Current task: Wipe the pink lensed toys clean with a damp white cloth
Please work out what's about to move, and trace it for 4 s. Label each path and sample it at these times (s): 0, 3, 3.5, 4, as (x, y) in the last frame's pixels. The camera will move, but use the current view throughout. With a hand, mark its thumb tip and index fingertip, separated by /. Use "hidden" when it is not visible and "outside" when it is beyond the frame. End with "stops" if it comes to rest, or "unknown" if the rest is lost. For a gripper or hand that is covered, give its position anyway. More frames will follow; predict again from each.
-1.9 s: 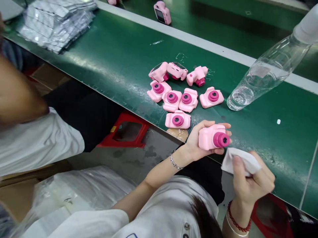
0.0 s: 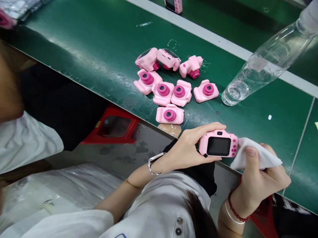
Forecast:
white cloth: (254, 155) (238, 149) (251, 146) (261, 136)
pink toy camera: (206, 91) hidden (219, 143) (173, 118)
right hand: (245, 145)/(245, 160) (240, 134)/(231, 129) (252, 148)/(237, 143) (269, 126)/(257, 139)

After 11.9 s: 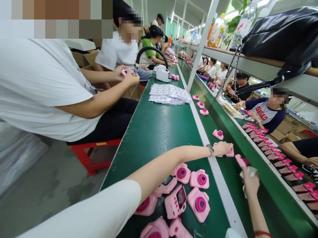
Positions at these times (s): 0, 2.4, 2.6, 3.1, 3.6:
white cloth: (248, 175) hidden hidden (240, 183) (235, 180)
pink toy camera: hidden (236, 177) (230, 170) hidden hidden
pink toy camera: hidden (208, 122) (208, 122) (208, 122) (236, 166)
pink toy camera: hidden (204, 113) (204, 113) (204, 113) (211, 128)
left hand: (229, 155)/(229, 149) (233, 188)/(240, 173) (228, 182)/(233, 166) (217, 141)/(217, 137) (212, 133)/(211, 129)

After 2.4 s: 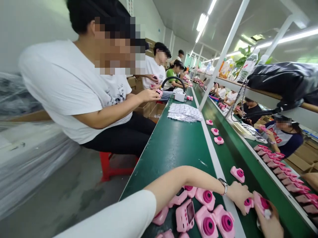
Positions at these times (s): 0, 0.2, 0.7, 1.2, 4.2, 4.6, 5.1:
white cloth: hidden hidden (253, 211) (247, 207) hidden hidden hidden
pink toy camera: (247, 204) (240, 194) hidden hidden hidden hidden hidden
pink toy camera: (219, 140) (219, 140) (219, 140) (247, 189) hidden hidden hidden
pink toy camera: (215, 132) (215, 132) (215, 132) (220, 146) hidden hidden hidden
pink toy camera: hidden hidden hidden hidden (187, 155) (182, 165) (182, 165)
left hand: (244, 217)/(252, 200) (238, 207)/(243, 190) (226, 160)/(226, 157) (221, 152)/(221, 148) (192, 162)/(194, 153) (207, 123)/(205, 122) unknown

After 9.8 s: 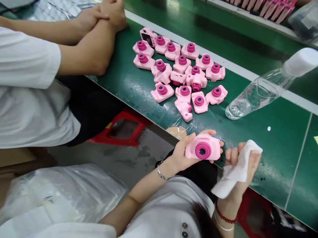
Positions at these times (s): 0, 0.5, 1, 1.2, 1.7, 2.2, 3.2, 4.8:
white cloth: (238, 169) (214, 164) (213, 139) (215, 155) (241, 141) (240, 146) (217, 142) hidden
pink toy camera: (203, 149) (204, 140) (207, 141) (212, 132) (213, 137) (209, 144) (222, 135) (211, 144)
left hand: (198, 133)/(217, 135) (197, 113)/(219, 129) (201, 119)/(215, 126) (197, 108)/(214, 124) (209, 125)/(221, 129) (203, 134)/(220, 138) (219, 124)/(225, 122) (208, 127)/(222, 128)
right hand: (254, 148)/(245, 154) (215, 153)/(213, 159) (209, 146)/(206, 147) (217, 149)/(214, 156) (243, 131)/(239, 139) (254, 129)/(242, 137) (216, 145)/(214, 150) unknown

